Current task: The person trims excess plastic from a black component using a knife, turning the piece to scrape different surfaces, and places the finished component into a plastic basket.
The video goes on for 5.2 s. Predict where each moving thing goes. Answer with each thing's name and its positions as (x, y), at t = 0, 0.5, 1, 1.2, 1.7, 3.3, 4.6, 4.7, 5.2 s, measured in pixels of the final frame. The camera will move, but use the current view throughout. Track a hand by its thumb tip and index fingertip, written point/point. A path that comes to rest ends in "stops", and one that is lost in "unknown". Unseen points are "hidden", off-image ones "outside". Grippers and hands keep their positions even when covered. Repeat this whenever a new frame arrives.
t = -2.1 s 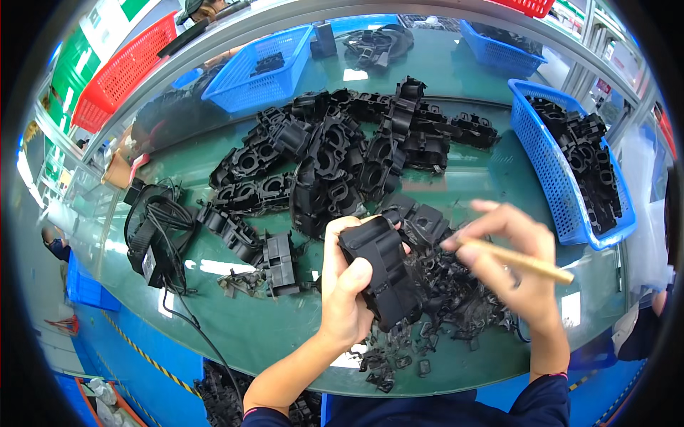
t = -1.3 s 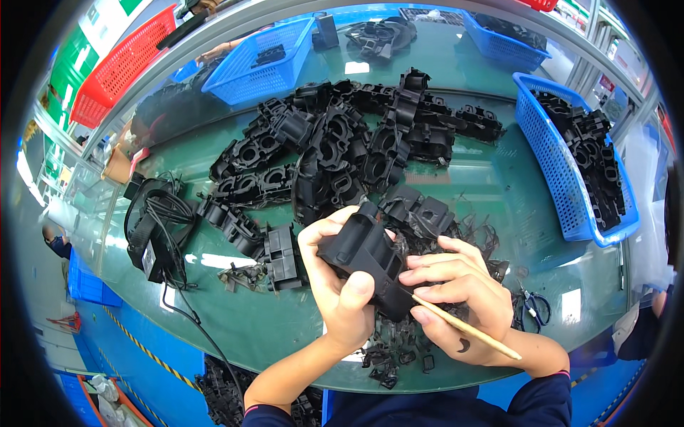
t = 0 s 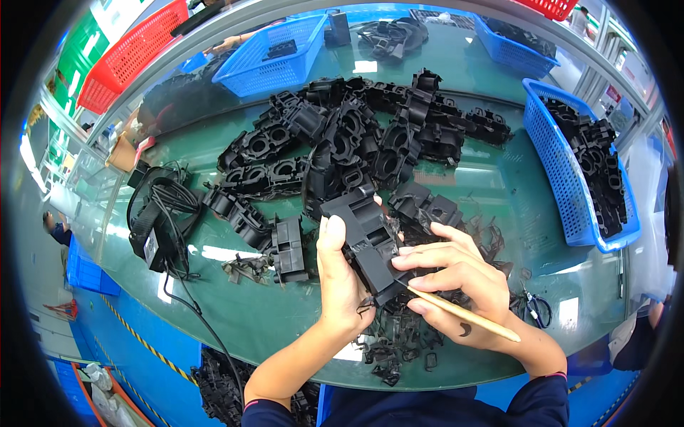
black molded plastic component: (366, 243) (365, 244) (369, 247) (379, 251) (396, 262) (394, 261) (364, 238) stops
wooden-handled trimming knife: (457, 311) (468, 313) (490, 292) (530, 238) (467, 282) (473, 281) (445, 286) (447, 284) (467, 275)
left hand: (322, 213)/(366, 201) (333, 224)/(344, 192) (340, 227)/(349, 195) (339, 217)/(382, 202) (409, 274)/(376, 213) (389, 265)/(372, 208) (331, 215)/(348, 203) (343, 220)/(339, 204) (333, 226)/(327, 202)
right hand: (409, 303)/(417, 287) (419, 303)/(427, 296) (447, 263)/(457, 259) (505, 197)/(513, 193) (420, 277)/(431, 247) (435, 269)/(451, 263) (407, 279)/(427, 266) (408, 272)/(423, 264) (421, 251)/(424, 265)

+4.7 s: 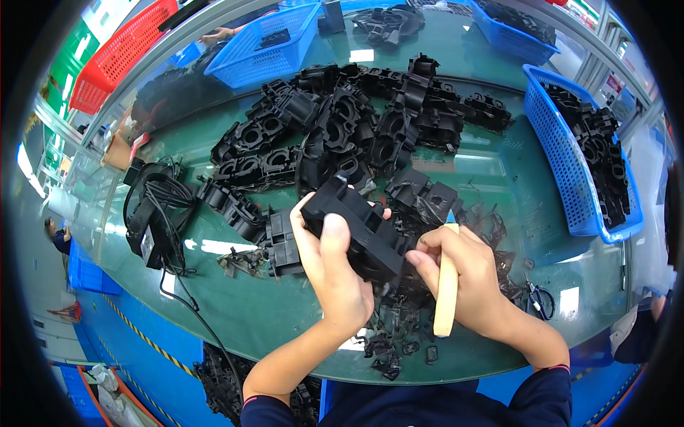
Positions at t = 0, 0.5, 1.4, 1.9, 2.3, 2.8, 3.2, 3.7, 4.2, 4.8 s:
black molded plastic component: (357, 230) (353, 230) (422, 264) (415, 261) (424, 263) (420, 272) (422, 272) (413, 267) (411, 266) (413, 251)
wooden-handled trimming knife: (447, 275) (468, 267) (492, 271) (533, 248) (471, 250) (476, 262) (511, 282) (507, 299) (481, 328) (503, 296)
left hand: (335, 210)/(332, 194) (324, 217)/(318, 191) (446, 297)/(422, 242) (441, 303)/(419, 234) (409, 260)/(383, 212) (398, 259)/(388, 205) (429, 285)/(414, 214) (434, 299)/(417, 224) (433, 293)/(421, 226) (436, 286)/(417, 220)
right hand: (406, 264)/(422, 255) (419, 242)/(422, 255) (439, 256)/(457, 247) (495, 203)/(484, 222) (438, 223)/(443, 209) (438, 241)/(440, 213) (450, 280)/(461, 267) (445, 298)/(460, 287) (445, 300)/(446, 285) (442, 293)/(456, 283)

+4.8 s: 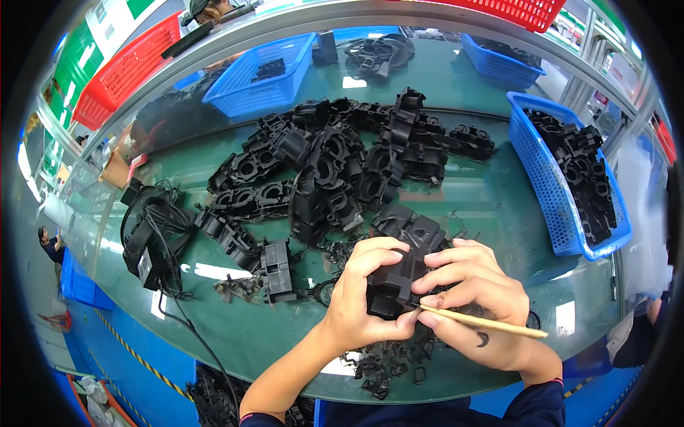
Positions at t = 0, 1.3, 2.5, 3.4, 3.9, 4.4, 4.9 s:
black molded plastic component: (395, 282) (375, 275) (382, 269) (375, 252) (390, 246) stops
wooden-handled trimming knife: (479, 320) (452, 338) (425, 351) (448, 335) (477, 313) (466, 332) (457, 338)
left hand: (418, 313)/(398, 255) (340, 240)/(373, 224) (357, 241)/(389, 245) (329, 237)/(383, 229) (356, 239)/(394, 224) (367, 254)/(396, 234) (368, 252)/(395, 233)
right hand: (422, 319)/(434, 310) (399, 339)/(405, 327) (409, 317)/(409, 314) (402, 315)/(409, 307) (431, 295)/(443, 288) (420, 303)/(435, 297) (423, 301)/(435, 293)

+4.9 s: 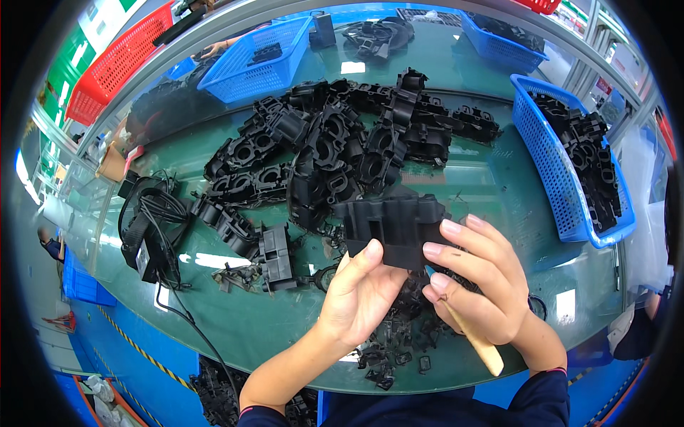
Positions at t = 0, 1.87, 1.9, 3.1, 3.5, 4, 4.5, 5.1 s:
black molded plastic component: (393, 230) (387, 244) (389, 249) (407, 290) (404, 297) (417, 299) (408, 273) (382, 262)
wooden-handled trimming knife: (468, 326) (510, 299) (510, 303) (478, 324) (466, 344) (520, 266) (507, 276) (487, 290)
left hand: (372, 234)/(400, 214) (357, 246)/(380, 210) (351, 256)/(380, 217) (399, 235)/(428, 233) (399, 239)/(426, 247) (412, 242)/(438, 260) (396, 235)/(408, 225) (411, 265)/(359, 210)
right hand: (432, 286)/(445, 277) (454, 281)/(478, 266) (446, 290)/(468, 276) (423, 307)/(432, 300) (424, 312)/(429, 302) (469, 271)/(482, 256) (448, 283)/(460, 268) (427, 293)/(436, 281)

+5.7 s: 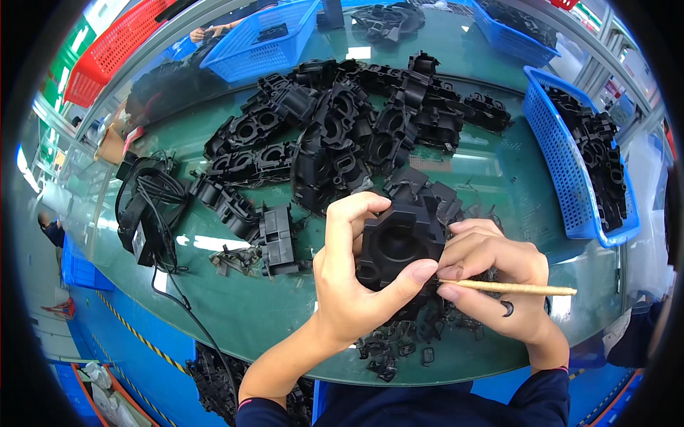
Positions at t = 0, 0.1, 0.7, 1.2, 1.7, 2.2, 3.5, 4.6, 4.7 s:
black molded plastic component: (402, 252) (405, 252) (407, 250) (391, 245) (413, 239) (412, 244) (426, 254) (421, 277) (414, 274)
wooden-handled trimming knife: (504, 287) (504, 294) (492, 325) (504, 266) (521, 273) (517, 289) (524, 302) (512, 240) (518, 235)
left hand: (432, 261)/(380, 197) (433, 259)/(383, 198) (429, 253)/(384, 200) (418, 245)/(378, 193) (429, 272)/(378, 197) (425, 283)/(392, 207) (428, 307)/(404, 209) (404, 268)/(411, 228) (392, 258)/(407, 228)
right hand: (441, 290)/(461, 282) (440, 293)/(462, 287) (456, 274)/(467, 272) (450, 272)/(459, 258) (462, 266)/(474, 253) (455, 280)/(476, 266) (460, 288)/(483, 277) (480, 263)/(484, 249) (503, 256)/(502, 242)

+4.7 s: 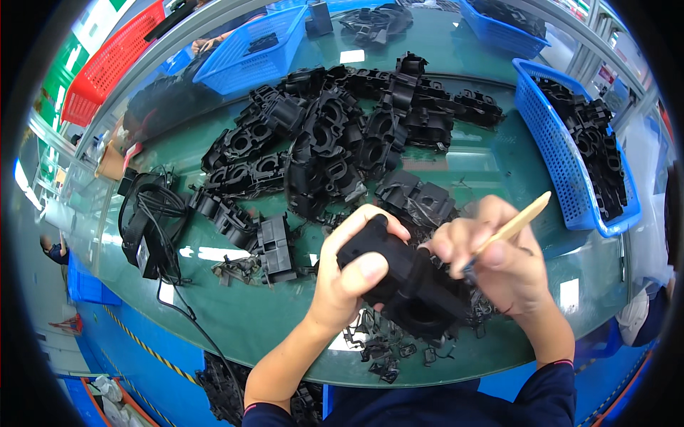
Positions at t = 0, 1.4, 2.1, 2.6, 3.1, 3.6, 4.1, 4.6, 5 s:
black molded plastic component: (404, 278) (401, 245) (397, 275) (397, 272) (397, 270) (395, 269) (376, 262) stops
wooden-handled trimming knife: (507, 233) (491, 268) (493, 269) (491, 297) (489, 298) (458, 306) (480, 298) (460, 307) (448, 316)
left hand: (378, 262)/(397, 231) (421, 285)/(371, 196) (426, 290)/(419, 232) (431, 291)/(413, 228) (429, 288)/(414, 228) (428, 277)/(409, 224) (390, 230)/(386, 207) (405, 239)/(382, 211) (399, 229)/(385, 214)
right hand: (490, 256)/(490, 241) (442, 286)/(432, 209) (450, 252)/(465, 226) (443, 267)/(459, 256) (443, 266)/(459, 255) (436, 267)/(447, 262) (425, 282)/(438, 279) (417, 282)/(421, 272) (416, 280)/(428, 281)

